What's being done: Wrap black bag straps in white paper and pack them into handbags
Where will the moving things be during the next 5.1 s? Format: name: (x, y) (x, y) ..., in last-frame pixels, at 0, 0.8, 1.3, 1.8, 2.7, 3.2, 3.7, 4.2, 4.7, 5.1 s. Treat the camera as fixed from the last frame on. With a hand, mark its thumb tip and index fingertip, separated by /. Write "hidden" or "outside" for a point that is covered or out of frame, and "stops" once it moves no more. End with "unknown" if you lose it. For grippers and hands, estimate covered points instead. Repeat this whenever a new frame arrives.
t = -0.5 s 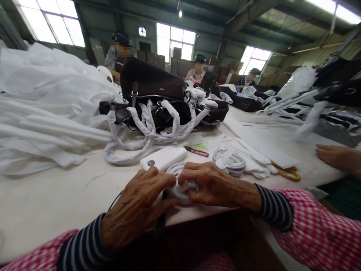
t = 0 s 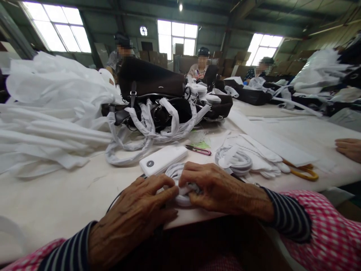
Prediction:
left hand: (172, 204)/(177, 200) (177, 198)/(177, 203) (172, 200)/(177, 211) (167, 206)/(176, 206) (176, 205)/(179, 201) (176, 178)/(177, 175) (173, 179)/(176, 187) (172, 179)/(181, 186) (179, 176)/(176, 185) (180, 179)/(174, 180)
right hand: (191, 193)/(181, 190) (189, 196)/(181, 193) (183, 193)/(183, 194) (181, 190)/(180, 195) (186, 188)/(173, 176) (185, 175)/(184, 179) (195, 175)/(187, 176) (196, 176)/(190, 180) (196, 176)/(190, 181) (197, 178)/(190, 182)

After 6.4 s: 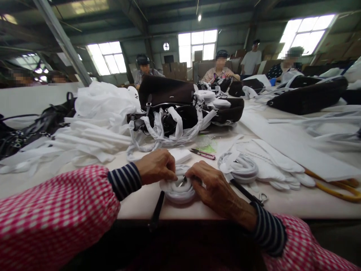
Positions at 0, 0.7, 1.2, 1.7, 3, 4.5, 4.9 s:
coiled strap wrapped in white paper: (180, 187) (184, 190) (183, 185) (183, 184) (181, 182) (186, 177) (203, 162)
left hand: (177, 179)/(173, 180) (179, 180)/(178, 182) (176, 180)/(176, 182) (175, 181)/(175, 185) (166, 190)/(168, 197) (168, 176)/(175, 156) (154, 180)/(161, 174)
right hand: (195, 178)/(188, 182) (195, 177)/(189, 178) (184, 179)/(183, 172) (180, 179)/(180, 171) (179, 182)/(178, 171) (182, 168)/(182, 164) (205, 167)/(208, 156)

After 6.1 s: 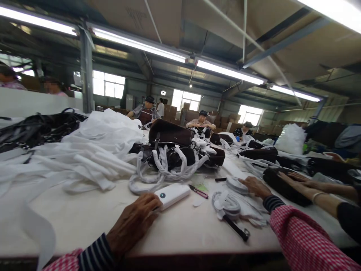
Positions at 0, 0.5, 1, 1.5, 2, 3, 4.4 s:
long white paper sleeve: (38, 227) (38, 227) (38, 227) outside outside outside hidden
left hand: (155, 212)/(162, 209) (142, 194)/(142, 195) (138, 199)/(139, 201) (48, 203)/(53, 190) outside outside (51, 214)/(62, 202)
right hand: (243, 181)/(243, 181) (170, 171)/(171, 170) (159, 165)/(159, 163) (133, 200)/(128, 203) (133, 191)/(129, 192) (68, 194)/(81, 184) unknown

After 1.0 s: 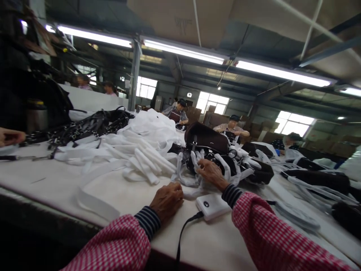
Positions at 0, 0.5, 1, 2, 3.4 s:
long white paper sleeve: (92, 202) (77, 183) (63, 166) (101, 62) hidden
left hand: (181, 199)/(181, 201) (121, 186)/(124, 175) (84, 142)/(85, 144) (81, 48)/(84, 44) (117, 194)/(122, 185)
right hand: (200, 169)/(198, 166) (178, 200)/(174, 201) (177, 191)/(173, 190) (127, 179)/(133, 173) unknown

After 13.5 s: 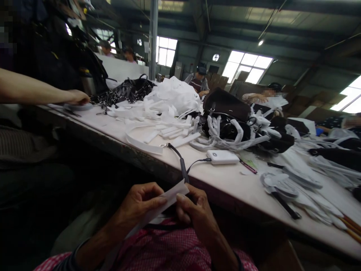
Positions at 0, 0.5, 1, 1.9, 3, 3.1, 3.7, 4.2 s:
long white paper sleeve: (161, 205) (158, 211) (149, 179) (192, 221) (157, 201) (153, 203) (157, 207) (156, 205)
black bag strap with metal clasps: (184, 173) (180, 171) (185, 165) (199, 188) (196, 178) (196, 174) (184, 176) (189, 173)
left hand: (169, 197)/(165, 203) (168, 201)/(165, 207) (162, 175)/(153, 180) (196, 226)/(192, 231) (160, 201)/(160, 207) (156, 201)/(158, 206) (158, 208)/(157, 215) (161, 204)/(164, 205)
right hand: (176, 195)/(174, 201) (167, 195)/(172, 201) (194, 168)/(190, 168) (202, 175)/(190, 182) (212, 161)/(207, 168) (220, 156)/(215, 162) (204, 152)/(199, 161) (210, 149)/(208, 157)

